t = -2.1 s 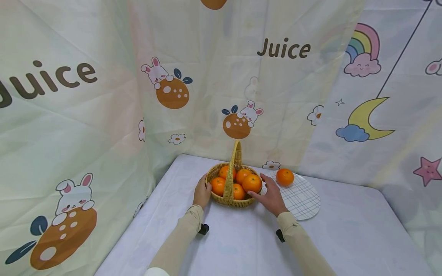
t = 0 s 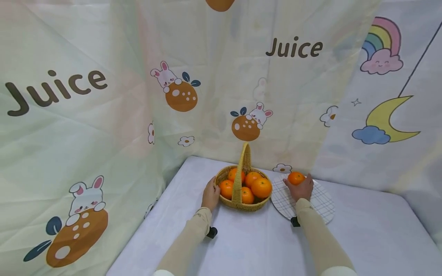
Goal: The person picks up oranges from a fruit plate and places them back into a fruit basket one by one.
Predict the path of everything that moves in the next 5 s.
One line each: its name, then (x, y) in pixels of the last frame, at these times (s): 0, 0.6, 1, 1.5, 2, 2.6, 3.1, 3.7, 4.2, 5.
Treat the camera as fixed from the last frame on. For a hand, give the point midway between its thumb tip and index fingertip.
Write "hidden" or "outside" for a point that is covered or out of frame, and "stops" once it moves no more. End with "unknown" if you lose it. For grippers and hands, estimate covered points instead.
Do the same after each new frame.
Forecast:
orange: (296, 179) (296, 179) (294, 177) (280, 173) (262, 169) (249, 170) (247, 171) (243, 175) stops
right hand: (300, 178) (299, 179) (296, 176) (283, 170) (263, 167) (247, 168) (245, 170) (244, 176) (248, 174) (274, 177)

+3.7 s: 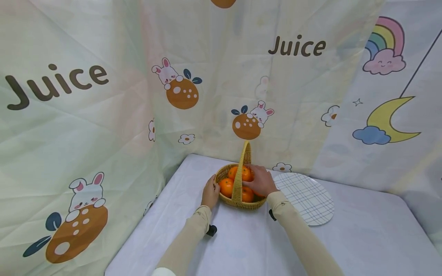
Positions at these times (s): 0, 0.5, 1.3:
right hand: (245, 174) (249, 173) (275, 176)

